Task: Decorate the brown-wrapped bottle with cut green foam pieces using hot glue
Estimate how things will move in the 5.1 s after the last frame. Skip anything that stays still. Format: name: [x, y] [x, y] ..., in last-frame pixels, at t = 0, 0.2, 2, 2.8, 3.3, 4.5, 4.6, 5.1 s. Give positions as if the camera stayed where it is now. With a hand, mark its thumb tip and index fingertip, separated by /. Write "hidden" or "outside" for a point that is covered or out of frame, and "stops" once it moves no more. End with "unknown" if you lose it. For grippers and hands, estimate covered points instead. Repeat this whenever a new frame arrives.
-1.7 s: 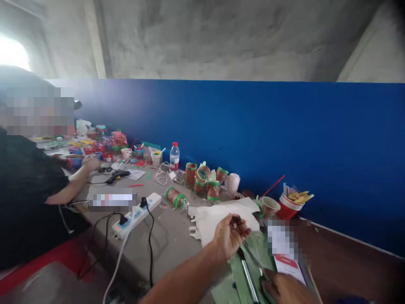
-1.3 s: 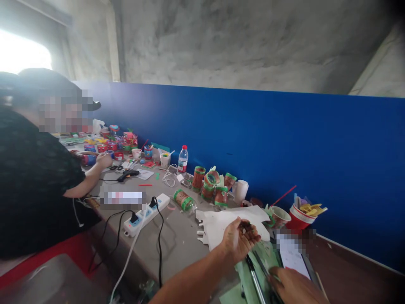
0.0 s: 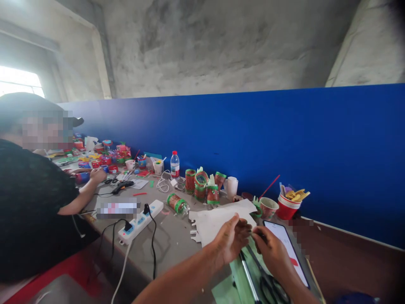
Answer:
brown-wrapped bottle with green trim: [177, 203] [177, 203] [260, 223] [254, 227] [254, 229] [250, 229] [248, 227] [245, 223]
right hand: [253, 234]/[252, 236] [256, 237]/[256, 240] [267, 240]/[270, 247] [276, 239]/[276, 243] [273, 241]/[274, 245] [272, 245]/[271, 243] [271, 247]/[268, 244] [267, 259]/[255, 251]

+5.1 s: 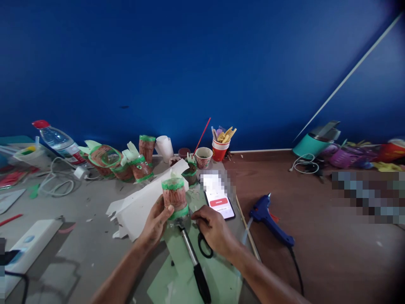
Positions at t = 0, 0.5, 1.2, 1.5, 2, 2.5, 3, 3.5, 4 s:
blue hot glue gun: [266, 216] [266, 216] [266, 216] [266, 216] [262, 211] [264, 210] [313, 213] [228, 215] [214, 229]
left hand: [172, 204]/[175, 191] [171, 203]/[173, 191] [172, 204]/[174, 192] [175, 205]/[175, 193] [175, 209]/[178, 194] [177, 214]/[175, 195] [176, 212]/[176, 195] [176, 210]/[176, 194] [182, 212]/[177, 194]
right hand: [202, 222]/[190, 221] [198, 223]/[188, 223] [206, 210]/[197, 210] [207, 207]/[200, 201] [265, 218]/[263, 209] [273, 222]/[270, 214] [318, 232]/[272, 213] [216, 229]/[211, 223] [201, 241]/[204, 238]

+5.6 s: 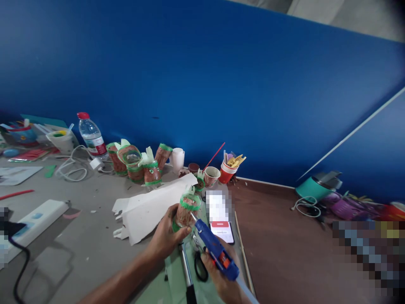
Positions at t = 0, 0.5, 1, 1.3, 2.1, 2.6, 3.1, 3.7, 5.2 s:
blue hot glue gun: [215, 248] [213, 246] [217, 244] [221, 242] [224, 238] [223, 238] [224, 237] [222, 239] [231, 240]

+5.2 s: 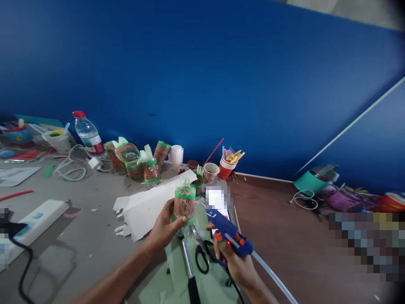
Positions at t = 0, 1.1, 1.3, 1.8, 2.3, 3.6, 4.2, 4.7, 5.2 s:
blue hot glue gun: [229, 232] [261, 246] [262, 247] [265, 250] stops
right hand: [219, 238]/[208, 235] [273, 252]/[264, 232] [240, 240]/[231, 231] [201, 245]/[200, 247] [202, 208]/[198, 213] [204, 207]/[201, 210] [197, 242]/[193, 241] [193, 245]/[192, 244] [206, 213]/[206, 211]

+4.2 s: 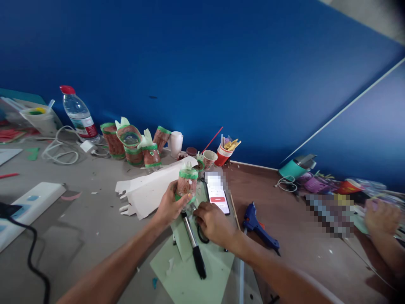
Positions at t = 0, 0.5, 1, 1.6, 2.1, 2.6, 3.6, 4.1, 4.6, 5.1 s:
brown-wrapped bottle with green trim: [187, 187] [186, 186] [187, 187] [187, 187] [188, 188] [188, 188] [188, 188] [187, 186] [179, 181] [177, 180]
small pale green foam piece: hidden hidden hidden hidden hidden hidden hidden [184, 182] [172, 173] [170, 172]
small pale green foam piece: hidden hidden hidden [203, 187] [202, 184] [197, 184] [193, 181] [191, 180] [178, 172] [175, 172]
left hand: [191, 193]/[184, 182] [190, 192]/[183, 181] [190, 193]/[184, 183] [191, 193]/[185, 183] [191, 195]/[185, 183] [191, 195]/[186, 183] [192, 193]/[186, 184] [191, 189]/[188, 183] [176, 182]/[176, 176] [173, 181]/[173, 176]
right hand: [198, 219]/[195, 219] [195, 222]/[193, 221] [209, 192]/[209, 190] [206, 188]/[204, 186] [202, 184]/[201, 182] [201, 183]/[199, 182] [206, 190]/[197, 184] [213, 195]/[208, 191] [205, 202]/[198, 199] [188, 232]/[186, 231]

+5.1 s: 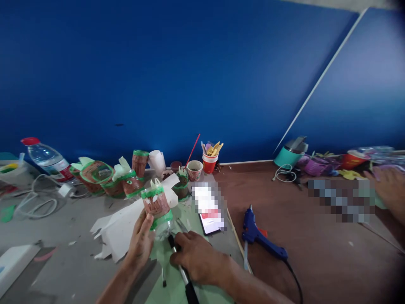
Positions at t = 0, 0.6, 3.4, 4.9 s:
brown-wrapped bottle with green trim: [158, 207] [165, 211] [169, 214] [172, 213]
black and silver marker: [185, 275] [197, 228] [178, 253] [178, 253]
red paintbrush: [193, 149] [193, 149] [192, 149] [219, 212]
small pale green foam piece: [149, 201] [161, 207] [166, 207] [168, 207]
small pale green foam piece: [155, 198] [168, 204] [173, 206] [175, 206]
left hand: [152, 212]/[155, 202] [163, 214]/[163, 203] [163, 224]/[164, 206] [167, 222]/[168, 207]
right hand: [181, 265]/[178, 264] [211, 216]/[200, 213] [185, 146]/[189, 143] [218, 205]/[216, 212]

